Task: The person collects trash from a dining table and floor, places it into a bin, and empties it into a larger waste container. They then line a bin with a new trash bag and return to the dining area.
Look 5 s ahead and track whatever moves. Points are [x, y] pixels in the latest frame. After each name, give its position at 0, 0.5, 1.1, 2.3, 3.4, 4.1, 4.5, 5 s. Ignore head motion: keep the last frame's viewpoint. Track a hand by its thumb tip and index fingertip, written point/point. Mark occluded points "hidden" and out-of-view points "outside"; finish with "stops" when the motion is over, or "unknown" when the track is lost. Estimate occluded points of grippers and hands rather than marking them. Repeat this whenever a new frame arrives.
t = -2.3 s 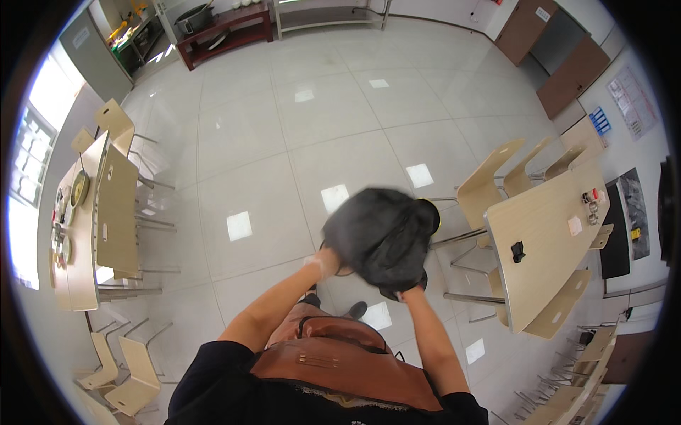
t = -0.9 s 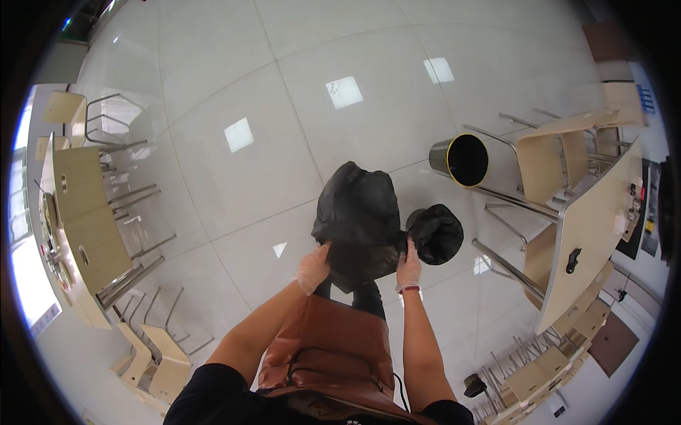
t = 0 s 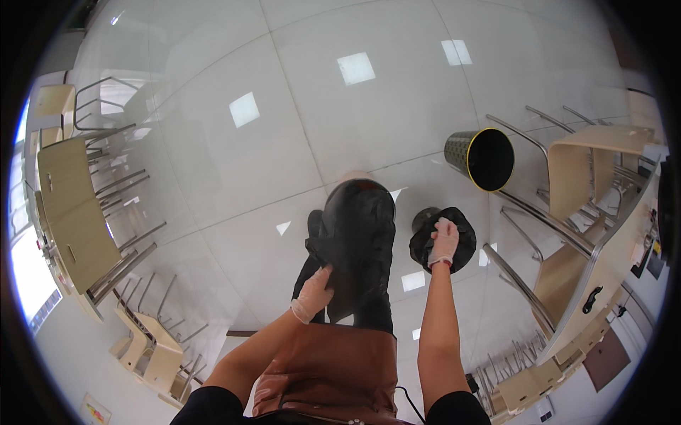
open black trash bag: [355, 246] [357, 273] [383, 280] [344, 244] [361, 218] [372, 219] [358, 217] [359, 204]
black bin rim ring: [360, 207] [358, 207] [451, 225] [352, 306] [366, 241] [379, 213] [384, 233] [398, 192]
left hand: [329, 288]/[330, 264] [336, 351]/[344, 332] [321, 336]/[320, 318] [329, 294]/[324, 271] [342, 229]/[346, 219] [344, 225]/[344, 218] [317, 226]/[320, 204] [313, 203]/[315, 185]
right hand: [442, 220]/[437, 221] [387, 201]/[393, 199] [479, 239]/[481, 242] [382, 275]/[383, 267] [395, 228]/[396, 229] [409, 215]/[408, 211] [415, 235]/[415, 230] [422, 201]/[423, 210]

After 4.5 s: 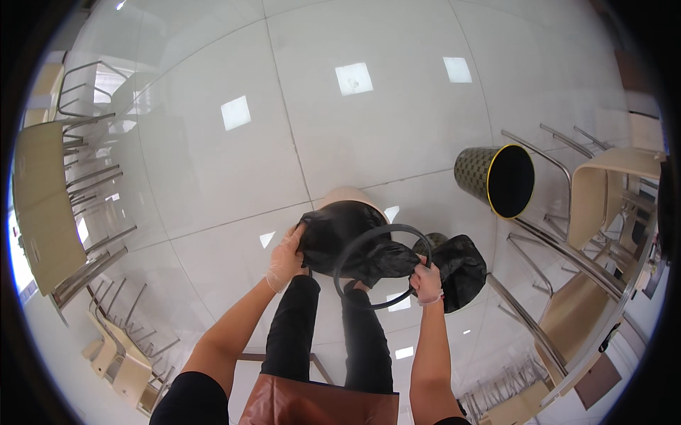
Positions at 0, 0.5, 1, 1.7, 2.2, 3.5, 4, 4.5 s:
open black trash bag: [349, 242] [350, 225] [347, 241] [350, 233] [351, 242] [356, 246] stops
black bin rim ring: [382, 267] [401, 215] [379, 268] [354, 287] [380, 290] [384, 266] [405, 270] [351, 260]
left hand: [297, 252]/[302, 225] [295, 222]/[299, 200] [312, 278]/[300, 246] [322, 273]/[312, 249] [322, 265]/[322, 253] [355, 202]/[351, 205] [340, 199]/[336, 197] [324, 239]/[326, 222]
right hand: [417, 266]/[417, 260] [425, 225]/[426, 235] [408, 259]/[404, 268] [350, 247]/[347, 231] [393, 276]/[389, 272] [409, 240]/[411, 235] [443, 254]/[438, 252] [383, 252]/[400, 243]

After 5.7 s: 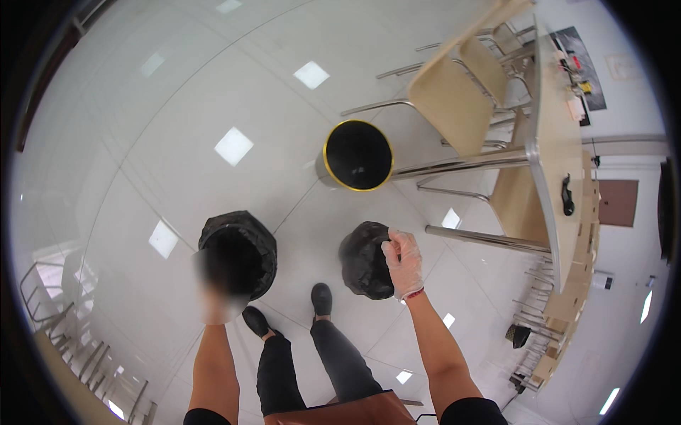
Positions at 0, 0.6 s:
folded black trash bags: [567, 195] [547, 190]
left hand: [219, 278]/[210, 275] [247, 309]/[245, 302]
right hand: [388, 246]/[391, 233] [553, 192]/[554, 193]

